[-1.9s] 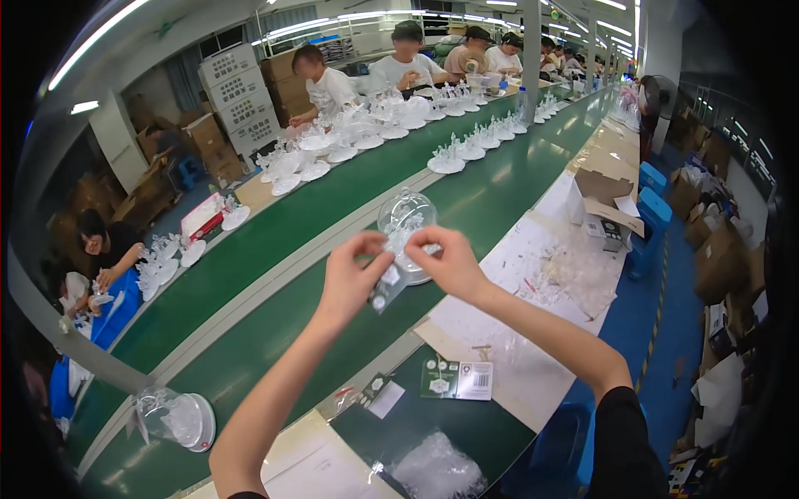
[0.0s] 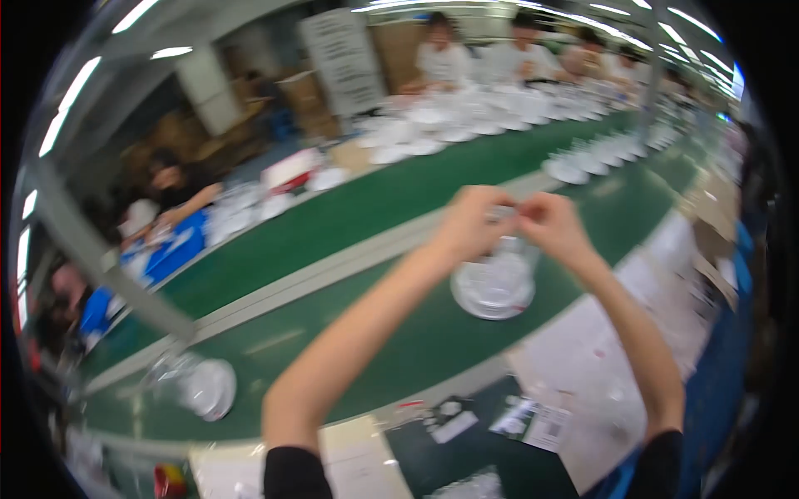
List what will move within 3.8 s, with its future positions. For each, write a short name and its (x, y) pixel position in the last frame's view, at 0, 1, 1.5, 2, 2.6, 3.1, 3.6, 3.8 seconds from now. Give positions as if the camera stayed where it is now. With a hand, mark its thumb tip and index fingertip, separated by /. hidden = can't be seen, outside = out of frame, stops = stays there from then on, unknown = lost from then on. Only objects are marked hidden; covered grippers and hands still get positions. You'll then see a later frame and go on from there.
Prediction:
green and white hang tag: (494, 228) (464, 252) (439, 269) stops
left hand: (510, 224)/(509, 208) (505, 231)/(498, 224) (481, 238)/(477, 232) (470, 239)/(471, 238) (415, 279)/(416, 263) (366, 470)/(369, 465) (382, 467)/(381, 459) (380, 470)/(379, 462)
right hand: (519, 222)/(522, 217) (512, 231)/(513, 226) (489, 245)/(495, 236) (493, 249)/(498, 242) (512, 275)/(512, 265) (480, 423)/(478, 417) (424, 436)/(421, 433) (389, 466)/(385, 461)

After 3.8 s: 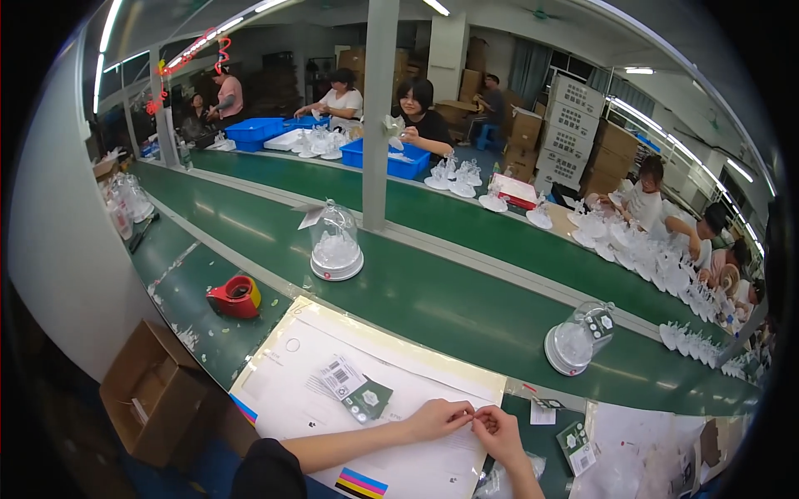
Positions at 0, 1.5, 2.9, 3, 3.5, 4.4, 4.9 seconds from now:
green and white hang tag: (356, 390) (356, 390) hidden hidden hidden (352, 458) (405, 480)
left hand: (469, 419)/(471, 414) outside (378, 407)/(380, 402) (385, 399)/(387, 393) (344, 395)/(350, 389) (378, 445)/(390, 455) (474, 472)/(488, 443)
right hand: (479, 420)/(477, 416) outside (445, 492)/(453, 482) (429, 492)/(437, 480) (448, 475)/(446, 471) (396, 425)/(401, 413) outside/(449, 492)

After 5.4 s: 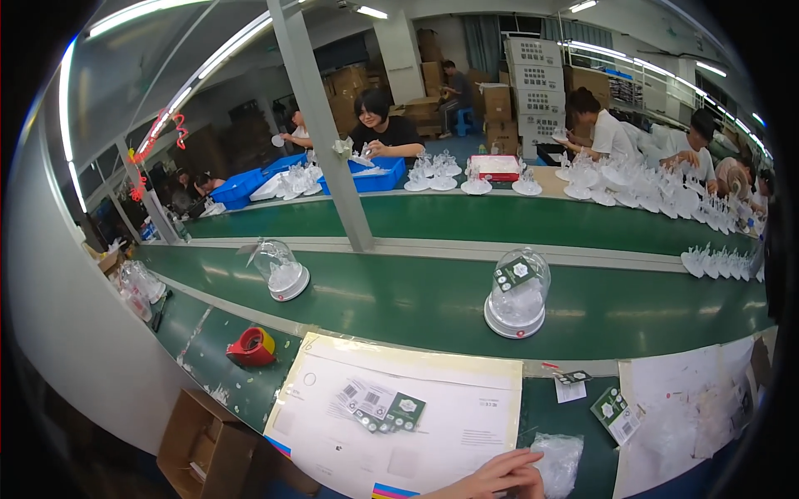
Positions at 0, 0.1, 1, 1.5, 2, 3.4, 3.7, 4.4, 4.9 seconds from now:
green and white hang tag: (488, 494) (502, 495) (512, 481) (520, 483) (516, 484) (505, 445) (488, 445) hidden hidden
left hand: outside/(536, 467) outside/(528, 462) (503, 484)/(507, 479) (504, 479)/(493, 487) (498, 486)/(493, 487) (498, 436)/(501, 437) (484, 435)/(487, 434) (484, 430)/(482, 436) (482, 425)/(481, 428)
right hand: (488, 497)/(511, 473) (498, 498)/(512, 481) (508, 490)/(509, 484) (503, 495)/(499, 494) (521, 482)/(520, 479) (573, 482)/(580, 473) (564, 478)/(570, 471) (568, 472)/(567, 466) (575, 459)/(570, 455)

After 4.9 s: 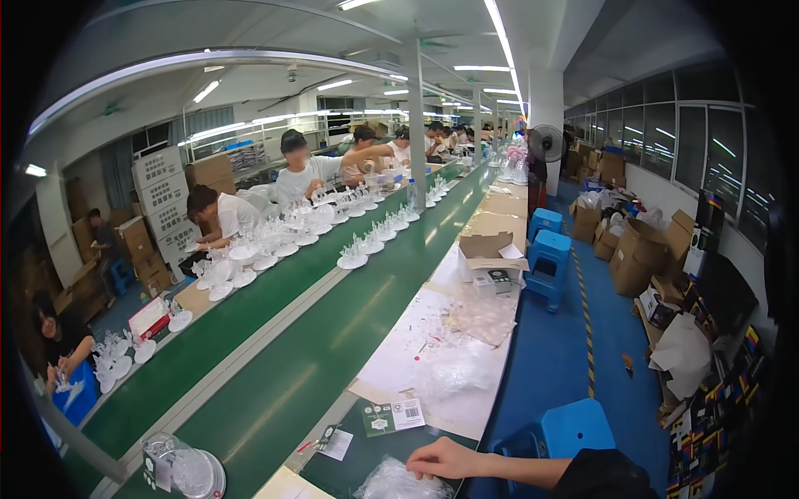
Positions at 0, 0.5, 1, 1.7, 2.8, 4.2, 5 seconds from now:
thin clear plastic tag fastener: hidden (365, 461) (319, 462) (329, 484) (329, 476) hidden (326, 492)
left hand: outside outside outside/(306, 496) outside/(329, 495) (327, 497)/(333, 494) outside (331, 497)/(332, 493)
right hand: (415, 469)/(409, 469) (366, 456)/(359, 459) (321, 458)/(318, 463) (332, 482)/(332, 480) (333, 474)/(331, 473) (320, 491)/(319, 487) (332, 492)/(328, 489)

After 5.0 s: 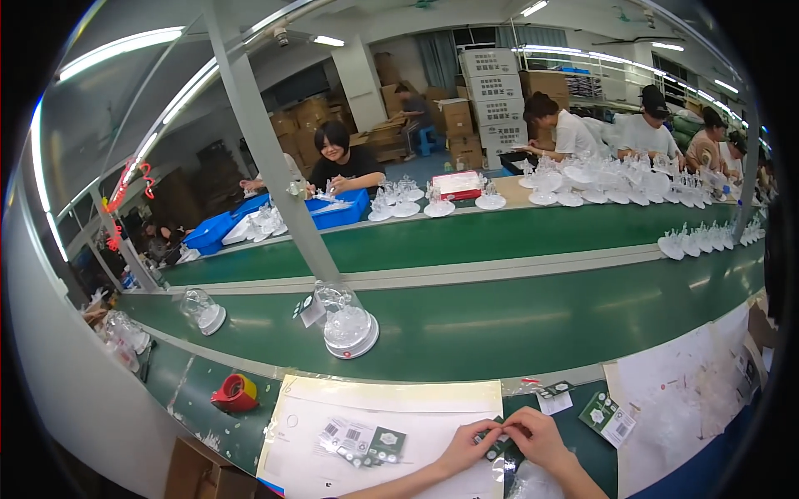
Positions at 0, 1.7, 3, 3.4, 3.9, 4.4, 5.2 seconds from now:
green and white hang tag: (496, 440) (496, 441) (500, 452) (509, 445) (505, 447) (511, 442) (514, 434)
right hand: (507, 430)/(507, 425) (509, 426)/(511, 420) (508, 432)/(509, 426) (509, 426)/(510, 421) (509, 426)/(511, 421) (519, 420)/(518, 417) (531, 408)/(521, 404)

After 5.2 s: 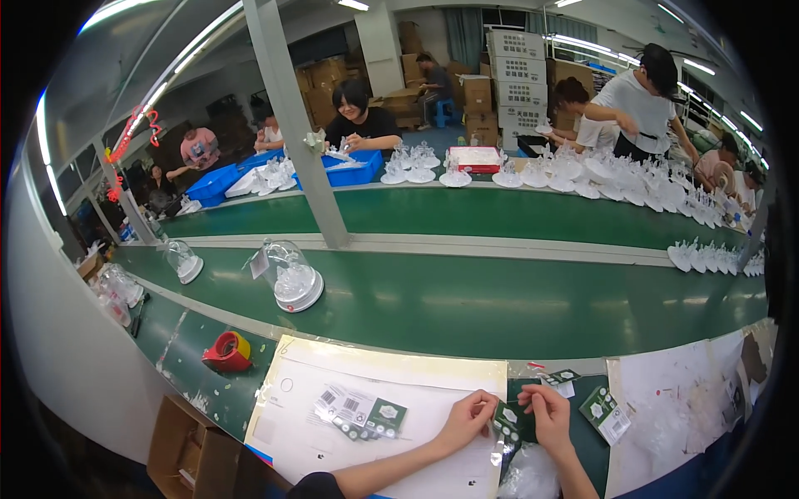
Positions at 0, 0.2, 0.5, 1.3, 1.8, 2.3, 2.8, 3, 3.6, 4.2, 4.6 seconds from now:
green and white hang tag: (513, 422) (515, 423) (497, 424) (510, 446) (505, 439) (497, 443) (509, 443) stops
thin clear plastic tag fastener: (511, 399) (512, 401) (498, 406) (500, 418) (503, 409) (490, 418) (504, 416) stops
left hand: (493, 404)/(495, 407) (493, 404)/(495, 403) (486, 403)/(489, 403) (496, 412)/(500, 408) (489, 408)/(499, 407) (488, 417)/(492, 415) (498, 420)/(501, 417) stops
right hand: (534, 396)/(524, 391) (529, 399)/(520, 395) (511, 412)/(505, 407) (503, 426)/(504, 418) (510, 416)/(511, 410) (503, 419)/(504, 414) (512, 420)/(512, 414) stops

